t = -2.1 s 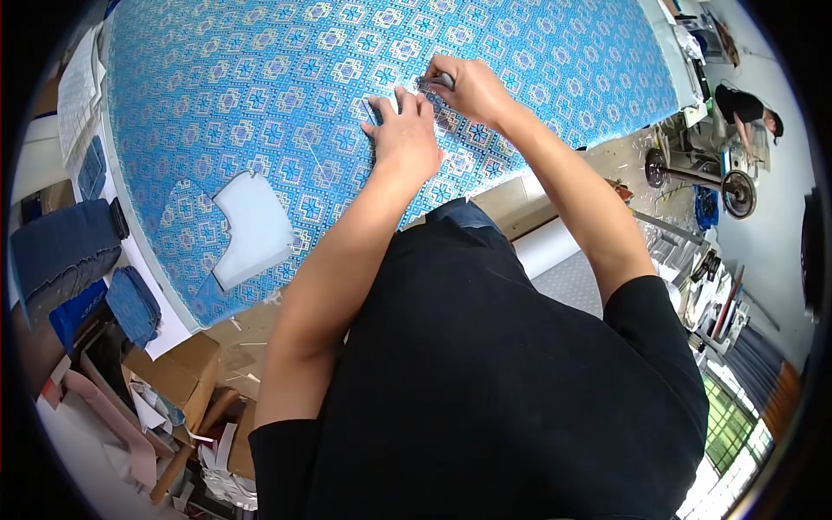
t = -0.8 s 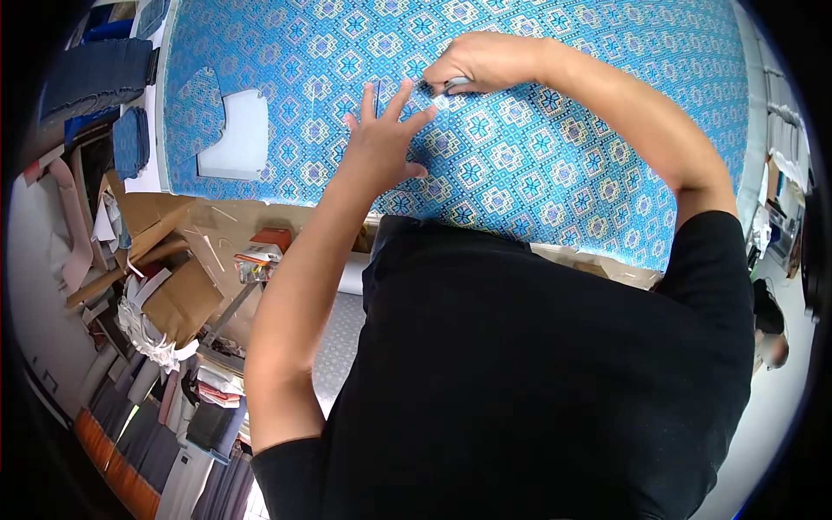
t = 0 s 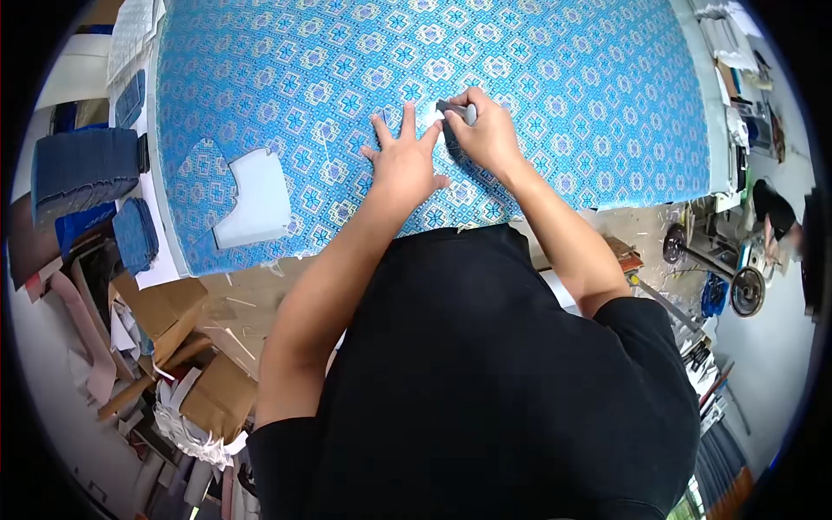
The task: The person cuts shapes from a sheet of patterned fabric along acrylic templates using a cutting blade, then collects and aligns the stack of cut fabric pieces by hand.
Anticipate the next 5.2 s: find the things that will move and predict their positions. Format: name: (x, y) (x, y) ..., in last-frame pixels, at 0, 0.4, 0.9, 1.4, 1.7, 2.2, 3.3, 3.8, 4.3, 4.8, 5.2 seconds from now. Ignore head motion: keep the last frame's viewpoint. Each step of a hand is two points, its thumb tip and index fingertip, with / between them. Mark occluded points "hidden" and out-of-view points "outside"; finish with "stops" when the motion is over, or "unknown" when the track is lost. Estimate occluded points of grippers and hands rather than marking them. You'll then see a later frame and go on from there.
grey-handled cutting blade: (459, 110) (449, 110) (446, 108) (452, 97) (438, 90) (327, 116) (455, 164) (461, 198) (452, 198) (447, 204) (426, 207)
left hand: (443, 183)/(439, 125) (444, 183)/(439, 120) (441, 182)/(437, 115) (441, 182)/(406, 119) (442, 181)/(407, 122) (441, 184)/(406, 120) (420, 187)/(381, 135) (416, 195)/(384, 134) (414, 197)/(384, 135) (415, 196)/(385, 134) (387, 188)/(381, 136)
right hand: (446, 114)/(454, 105) (437, 114)/(450, 106) (436, 109)/(449, 101) (449, 107)/(443, 95) (436, 100)/(430, 90) (335, 125)/(323, 121) (455, 175)/(446, 165) (467, 204)/(457, 201) (460, 204)/(452, 200) (449, 210)/(441, 204) (429, 213)/(416, 207)

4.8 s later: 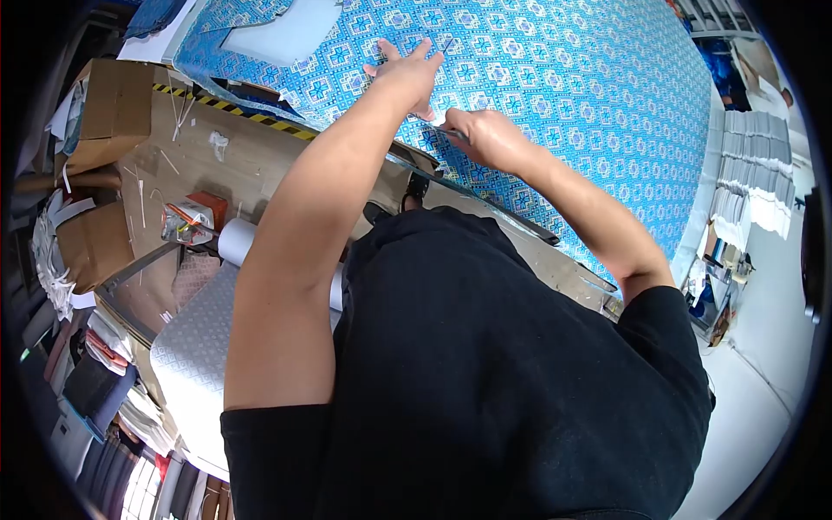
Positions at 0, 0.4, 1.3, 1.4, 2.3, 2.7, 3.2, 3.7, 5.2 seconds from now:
grey-handled cutting blade: (454, 133) (435, 122) (363, 84) (367, 86) (354, 97) (350, 93) (367, 62) (385, 33) (560, 175)
clear acrylic template: (434, 68) (434, 68) (434, 68) (434, 68) (434, 68) (434, 68) (434, 68) (434, 68) (572, 166)
left hand: (425, 116)/(441, 55) (405, 97)/(435, 56) (360, 71)/(406, 42) (361, 72)/(405, 42) (379, 84)/(421, 62) (374, 75)/(412, 62) (393, 61)/(415, 62) (401, 34)/(416, 35) (421, 54)/(419, 26)
right hand: (451, 139)/(449, 128) (432, 129)/(428, 115) (357, 88)/(356, 79) (358, 89)/(359, 78) (343, 98)/(353, 94) (343, 93)/(354, 90) (360, 63)/(373, 61) (377, 36)/(390, 35) (551, 170)/(571, 164)

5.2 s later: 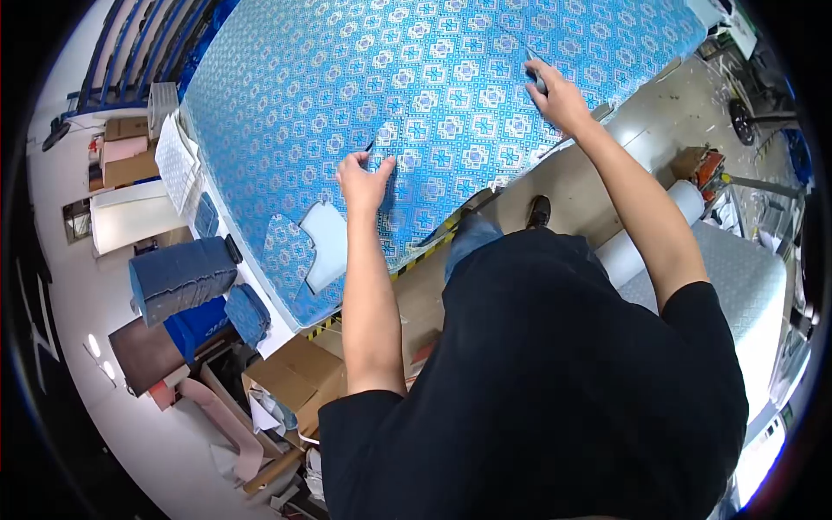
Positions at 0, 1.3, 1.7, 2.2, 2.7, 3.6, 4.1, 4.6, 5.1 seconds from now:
grey-handled cutting blade: (537, 78) (590, 40) (592, 52) stops
cut piece of blue patterned fabric: (413, 159) (311, 196) stops
left hand: (387, 163)/(361, 157) (531, 107)/(504, 83) (535, 125)/(507, 104) (534, 116)/(499, 92) stops
right hand: (529, 85)/(527, 63) (582, 61)/(589, 46) (587, 80)/(590, 60) stops

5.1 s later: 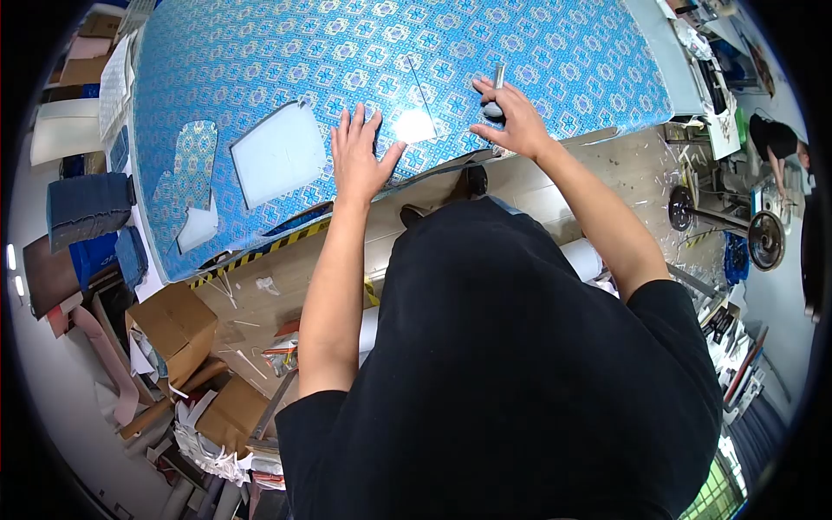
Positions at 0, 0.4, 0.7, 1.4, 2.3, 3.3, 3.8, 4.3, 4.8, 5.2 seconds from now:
grey-handled cutting blade: (495, 96) (537, 100) (523, 118) (500, 122) (494, 119) (505, 114) (499, 114) (510, 115) (508, 124) (506, 123)
left hand: (402, 144)/(376, 113) (401, 145)/(376, 114) (401, 113)/(388, 111) (464, 117)/(439, 70) (463, 116)/(440, 65) (464, 116)/(439, 65) (460, 117)/(439, 63) (461, 117)/(440, 65) (478, 110)/(459, 58) (478, 110)/(462, 58)
right hand: (476, 126)/(485, 101) (516, 96)/(524, 94) (517, 119)/(519, 110) (496, 127)/(500, 116) (489, 124)/(497, 114) (503, 119)/(500, 112) (499, 119)/(497, 109) (503, 122)/(498, 113) (499, 122)/(505, 117) (496, 122)/(505, 118)

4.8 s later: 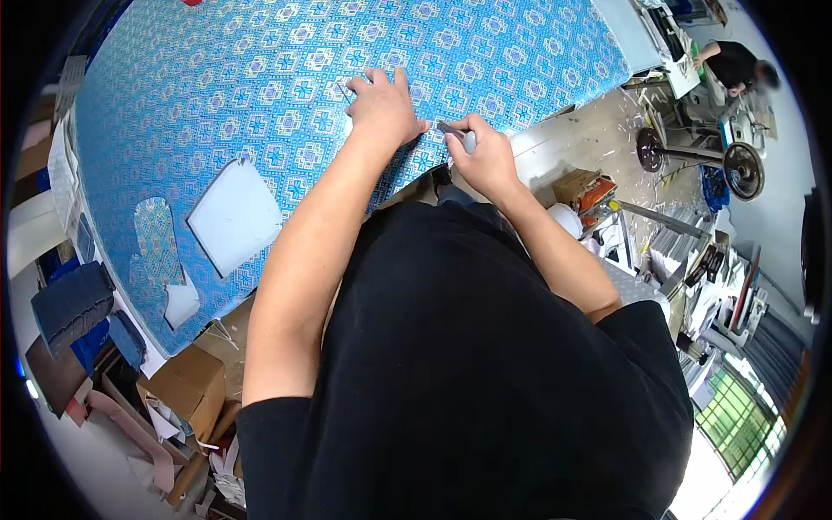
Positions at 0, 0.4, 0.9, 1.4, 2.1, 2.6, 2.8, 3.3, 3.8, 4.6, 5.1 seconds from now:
grey-handled cutting blade: (459, 135) (457, 134) (452, 132) (454, 130) (450, 119) (413, 56) (408, 50) (412, 50) (391, 46) (400, 38) (406, 59)
right hand: (448, 136)/(454, 128) (445, 136)/(454, 129) (443, 135)/(451, 128) (441, 133)/(452, 123) (440, 119)/(449, 111) (408, 64)/(410, 52) (402, 59)/(400, 47) (408, 56)/(400, 47) (390, 49)/(389, 44) (402, 49)/(390, 48) (394, 64)/(399, 53)

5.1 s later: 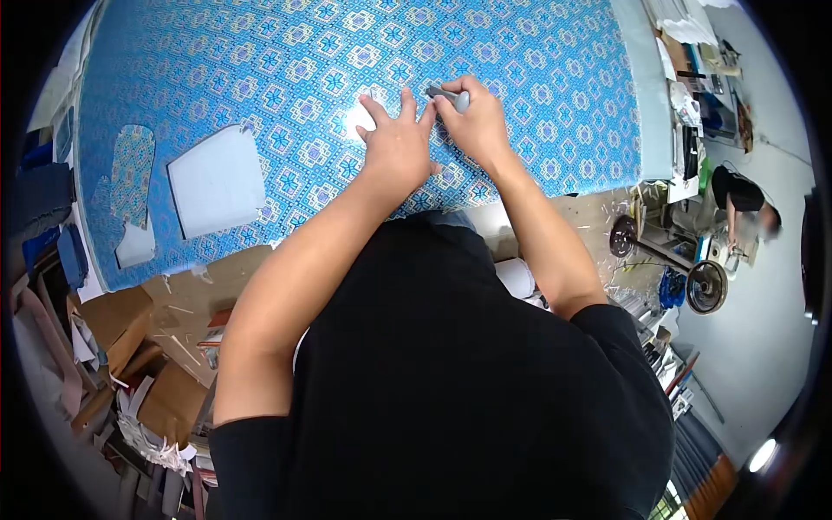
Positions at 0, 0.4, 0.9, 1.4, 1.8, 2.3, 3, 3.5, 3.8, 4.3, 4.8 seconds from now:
grey-handled cutting blade: (451, 97) (443, 91) (442, 90) (448, 77) (434, 71) (317, 89) (317, 79) (466, 172) (461, 182) (451, 179) (442, 186)
left hand: (434, 168)/(432, 102) (434, 166)/(424, 104) (432, 169)/(425, 100) (434, 169)/(401, 100) (431, 170)/(402, 98) (429, 171)/(400, 100) (432, 171)/(374, 111) (403, 181)/(377, 117) (401, 178)/(374, 115) (400, 181)/(373, 115) (392, 184)/(372, 115)
right hand: (438, 98)/(446, 88) (429, 92)/(442, 86) (429, 91)/(441, 84) (444, 85)/(439, 74) (432, 79)/(425, 70) (322, 98)/(312, 92) (319, 102)/(308, 91) (468, 181)/(457, 178) (459, 187)/(449, 188) (454, 182)/(442, 182) (441, 192)/(430, 186)

